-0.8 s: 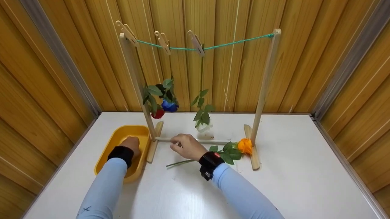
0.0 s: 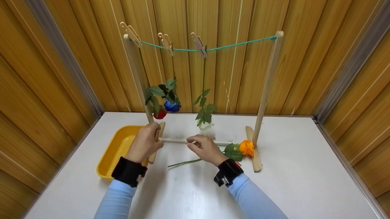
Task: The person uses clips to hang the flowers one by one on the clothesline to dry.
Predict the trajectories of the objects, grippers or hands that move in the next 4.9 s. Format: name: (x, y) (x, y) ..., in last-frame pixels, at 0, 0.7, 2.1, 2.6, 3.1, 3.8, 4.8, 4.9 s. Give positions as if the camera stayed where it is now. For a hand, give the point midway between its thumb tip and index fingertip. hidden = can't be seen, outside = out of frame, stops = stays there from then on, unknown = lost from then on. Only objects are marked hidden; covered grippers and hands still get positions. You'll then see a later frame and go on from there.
wooden-colored clothespin: hidden (191, 150) (201, 156) (197, 152) (195, 151) (194, 150) (192, 143) (193, 143)
orange rose with leafy stem: (233, 152) (233, 152) (233, 152) (233, 152) (233, 152) (234, 153) (227, 150) (224, 144)
left hand: (165, 139) (194, 151) (203, 159) (197, 155) (196, 154) (195, 153) (194, 146) (193, 147)
right hand: (190, 145) (201, 155) (206, 159) (211, 159) (206, 162) (203, 159) (213, 130) (216, 127)

